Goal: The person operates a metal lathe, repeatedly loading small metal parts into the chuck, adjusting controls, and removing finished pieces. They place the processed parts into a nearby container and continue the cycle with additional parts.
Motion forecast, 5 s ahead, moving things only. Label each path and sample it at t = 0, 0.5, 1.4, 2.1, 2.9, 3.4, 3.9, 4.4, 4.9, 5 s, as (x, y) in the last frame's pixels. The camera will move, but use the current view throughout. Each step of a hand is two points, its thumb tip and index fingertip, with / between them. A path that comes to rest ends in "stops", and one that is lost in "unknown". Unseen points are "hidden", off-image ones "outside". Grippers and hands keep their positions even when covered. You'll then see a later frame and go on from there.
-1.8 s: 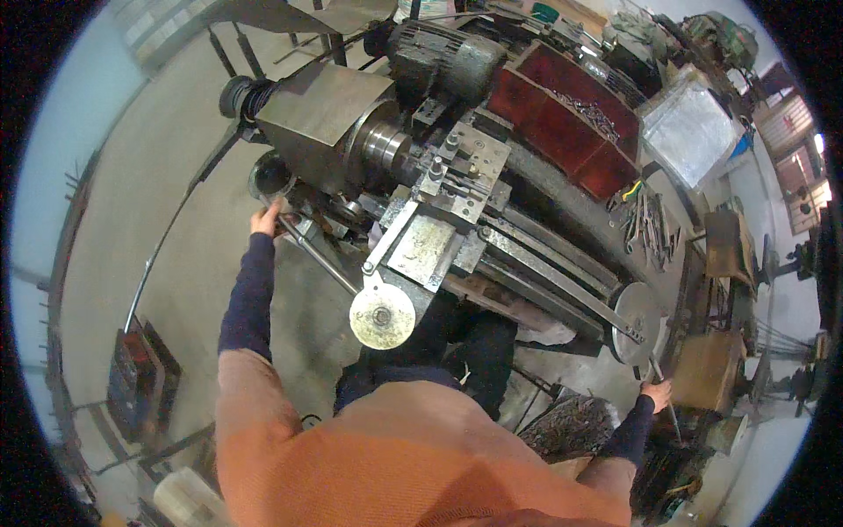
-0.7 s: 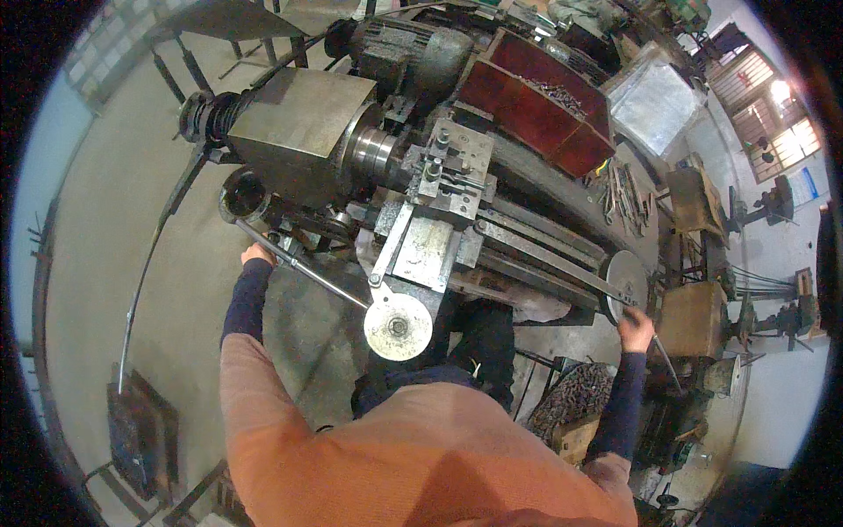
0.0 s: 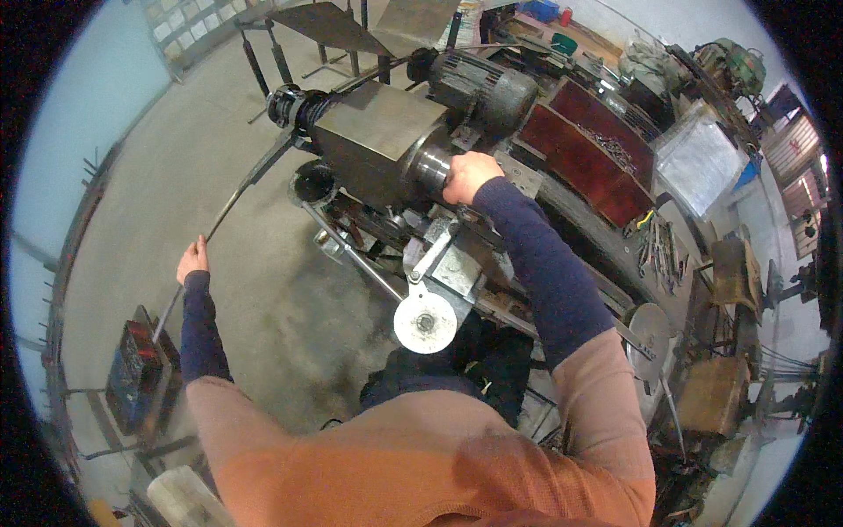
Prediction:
long curved steel collet lever: (217, 224) (243, 240) (237, 257) (249, 217) (209, 210) (229, 199) stops
steel carriage lever with grey disc: (672, 414) (672, 414) (672, 414) (672, 414) (672, 414) (672, 414) (672, 414) (660, 425) (635, 427) (638, 424)
small cylindrical metal part: (459, 181) (459, 177) (477, 261) (464, 179) (470, 185) (462, 181) stops
left hand: (203, 239)/(196, 246) (242, 263)/(229, 276) (472, 262)/(469, 267) (277, 227)/(269, 211) (187, 234)/(186, 229) (301, 234)/(292, 228) (305, 235)/(302, 225) (327, 214)/(324, 214) stops
right hand: (455, 193)/(459, 182) (462, 192)/(468, 181) (482, 299)/(471, 273) (471, 196)/(466, 185) (472, 202)/(464, 187) (538, 241)/(536, 211) (654, 378)/(664, 367) (651, 415)/(659, 414) (623, 432)/(630, 435) (631, 430)/(638, 437)

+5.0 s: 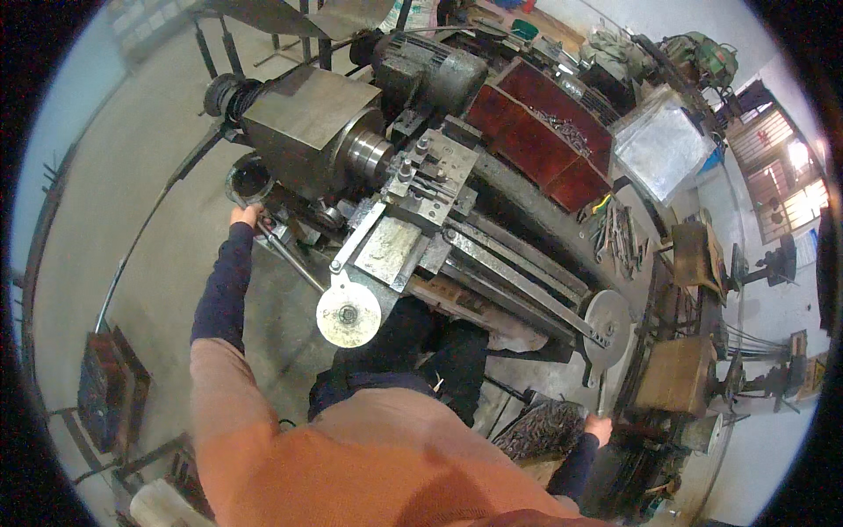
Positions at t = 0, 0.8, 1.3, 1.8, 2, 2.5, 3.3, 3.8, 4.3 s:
long curved steel collet lever: (157, 203) (157, 203) (157, 203) (157, 203) (157, 203) (157, 203) (157, 203) (157, 203) (188, 210)
steel cross-slide lever with bright disc: (287, 257) (250, 305) (253, 300) (250, 298) (251, 300) (261, 296) stops
steel carriage lever with grey disc: (599, 411) (600, 433) (590, 429) (605, 422) (631, 406) (633, 407) stops
lathe carriage with tool block: (432, 180) (421, 194) (420, 195) (415, 192) (416, 195) (423, 199) stops
left hand: (258, 207)/(258, 208) (203, 289)/(206, 290) (205, 279)/(207, 279) (205, 281)/(207, 282) (202, 281)/(203, 283) (224, 238)/(217, 227) (269, 236)/(262, 224) (153, 195)/(149, 184) (177, 265)/(167, 278)
right hand: (594, 416)/(602, 422) (597, 420)/(602, 428) (585, 420)/(590, 429) (599, 404)/(610, 401) (618, 388)/(625, 387) (608, 391)/(630, 383) (603, 362)/(611, 353) (394, 169)/(394, 157) (385, 164)/(394, 157)

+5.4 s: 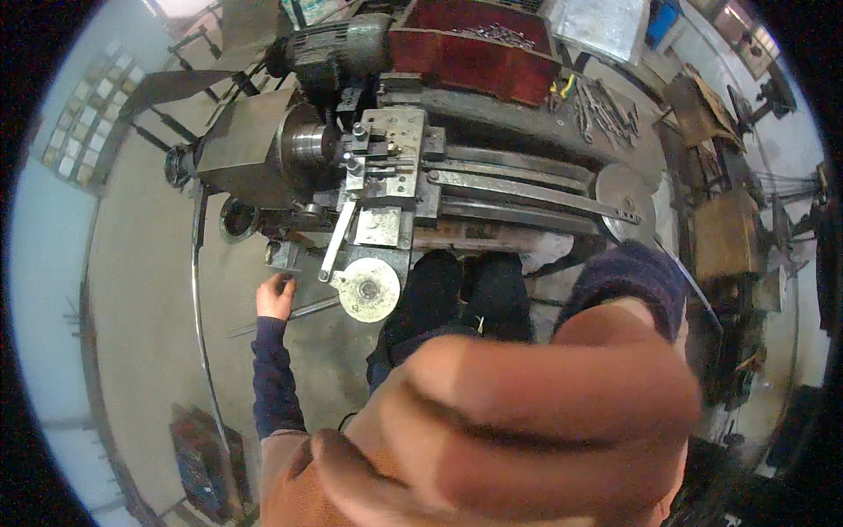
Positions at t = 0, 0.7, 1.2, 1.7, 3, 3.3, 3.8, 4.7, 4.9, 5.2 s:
small cylindrical metal part: hidden hidden hidden (587, 388) (466, 251) (459, 253) (460, 253) (466, 249) (460, 247) (443, 242)
left hand: (291, 283)/(288, 281) (283, 284)/(282, 282) (280, 282)/(278, 276) (270, 276)/(272, 273) (440, 265)/(454, 289) (437, 263)/(454, 285) (441, 270)/(457, 287) (437, 269)/(446, 274) (424, 264)/(436, 270) (394, 252)/(403, 263)
right hand: (350, 463)/(327, 445) (429, 465)/(389, 463) (639, 349)/(645, 343) (591, 399)/(598, 399) (481, 309)/(460, 274) (481, 308)/(458, 274) (484, 316)/(461, 279) (467, 309)/(446, 276) (461, 300)/(438, 273) (431, 288)/(408, 270)

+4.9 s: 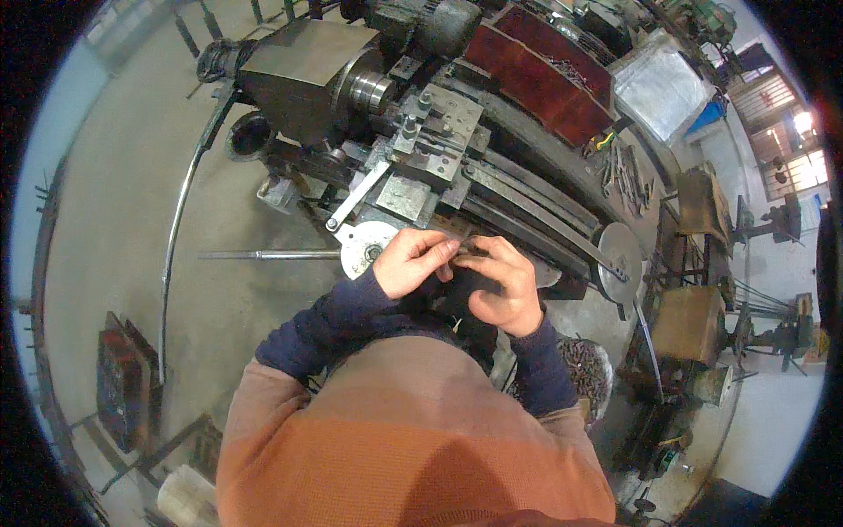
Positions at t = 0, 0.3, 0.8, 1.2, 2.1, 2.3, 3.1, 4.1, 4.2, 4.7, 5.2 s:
long curved steel collet lever: (179, 213) (179, 213) (179, 213) (179, 213) (179, 189) (173, 217) (143, 180) (160, 166) stops
steel carriage lever with grey disc: (651, 350) (651, 350) (651, 350) (651, 350) (651, 350) (651, 350) (651, 350) (651, 350) (651, 350) (647, 349) (620, 360)
small cylindrical metal part: (462, 246) (438, 229) (375, 186) (387, 183) (404, 107) (393, 103) (409, 101) (400, 105) stops
left hand: (454, 247)/(458, 258) (432, 225)/(431, 239) (365, 177)/(382, 196) (378, 179)/(394, 196) (183, 218)/(167, 203) (185, 259)/(171, 252) (128, 223)/(128, 217) (260, 182)/(259, 182) (255, 193)/(253, 188) (206, 245)/(212, 246) (200, 254)/(202, 254)
right hand: (476, 294)/(466, 261) (456, 272)/(441, 246) (406, 223)/(382, 200) (413, 224)/(391, 205) (409, 108)/(413, 105) (400, 112)/(396, 105) (410, 109)/(414, 104) (616, 269)/(613, 256) (627, 284)/(630, 270) (637, 343)/(645, 339) (610, 359)/(618, 359)

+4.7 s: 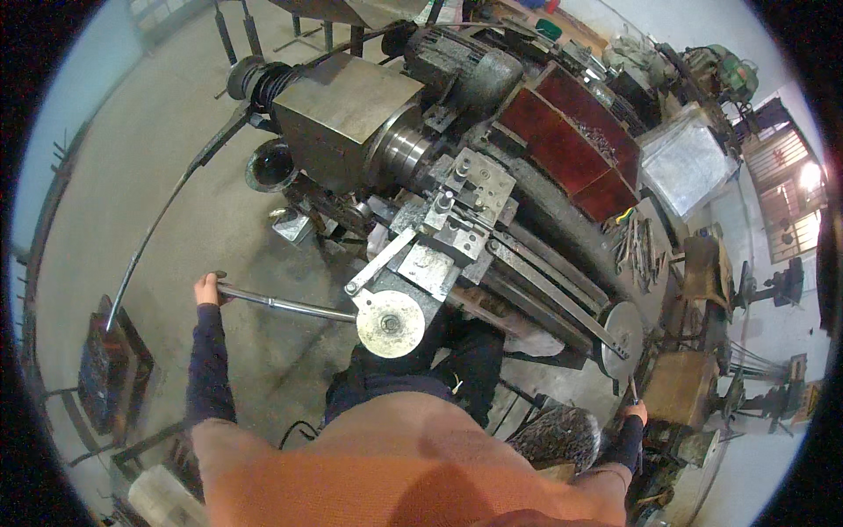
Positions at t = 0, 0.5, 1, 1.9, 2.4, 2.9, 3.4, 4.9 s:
long curved steel collet lever: (169, 200) (169, 200) (169, 200) (169, 200) (169, 200) (169, 200) (169, 200) (199, 226)
steel cross-slide lever with bright disc: (279, 303) (278, 309) (281, 307) (322, 258) (323, 262) (317, 252) (300, 249) (300, 249)
steel carriage lever with grey disc: (636, 411) (609, 421) (606, 418) (612, 416) (623, 409) (644, 410) stops
lathe carriage with tool block: (468, 206) (462, 201) (464, 204) (478, 192) (479, 190) (478, 189) (469, 186) (469, 186)
left hand: (212, 273)/(218, 274) (204, 280)/(206, 279) (204, 274)/(206, 270) (268, 197)/(259, 198) (266, 192)/(258, 194) (264, 193)/(259, 192) (278, 223)/(269, 226) (198, 280)/(181, 281)
right hand: (628, 404)/(636, 400) (600, 420)/(607, 420) (596, 420)/(603, 419) (606, 414)/(611, 420) (615, 410)/(622, 414) (628, 396)/(644, 393) (592, 392)/(603, 383) (435, 193)/(433, 176)

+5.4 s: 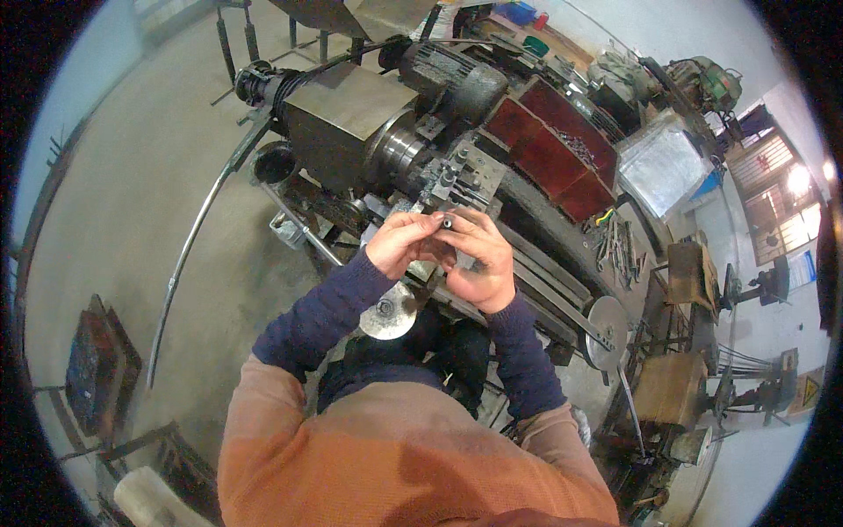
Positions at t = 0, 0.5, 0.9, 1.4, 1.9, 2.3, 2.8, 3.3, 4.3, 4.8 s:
long curved steel collet lever: (195, 224) (195, 224) (207, 198) (200, 212) (172, 190) (186, 179) stops
steel cross-slide lever with bright disc: (303, 229) (303, 229) (303, 229) (303, 229) (303, 229) (303, 229) (303, 229) (320, 248) (310, 248) (285, 244)
steel carriage lever with grey disc: (634, 408) (634, 408) (634, 408) (634, 408) (634, 408) (634, 408) (626, 404) (604, 421) (631, 409) (633, 412)
lathe carriage with tool block: (464, 180) (464, 180) (464, 180) (464, 180) (464, 180) (464, 180) (464, 180) (462, 189) (453, 194) (440, 192)
small cylindrical metal part: (447, 224) (420, 223) (428, 169) stops
left hand: (433, 218)/(450, 231) (415, 224)/(411, 235) (214, 208)/(206, 195) (192, 251)/(179, 251) (151, 214)/(150, 205) (276, 228)/(268, 220) (261, 222)/(256, 214) (286, 193)/(279, 195) (281, 191)/(276, 195) (290, 220)/(278, 220)
right hand: (453, 266)/(441, 232) (430, 259)/(417, 238) (433, 182)/(434, 172) (427, 174)/(432, 167) (434, 177)/(432, 169) (567, 271)/(569, 250) (616, 399)/(630, 391) (597, 417)/(604, 419) (617, 398)/(633, 396) (563, 411)/(572, 405)

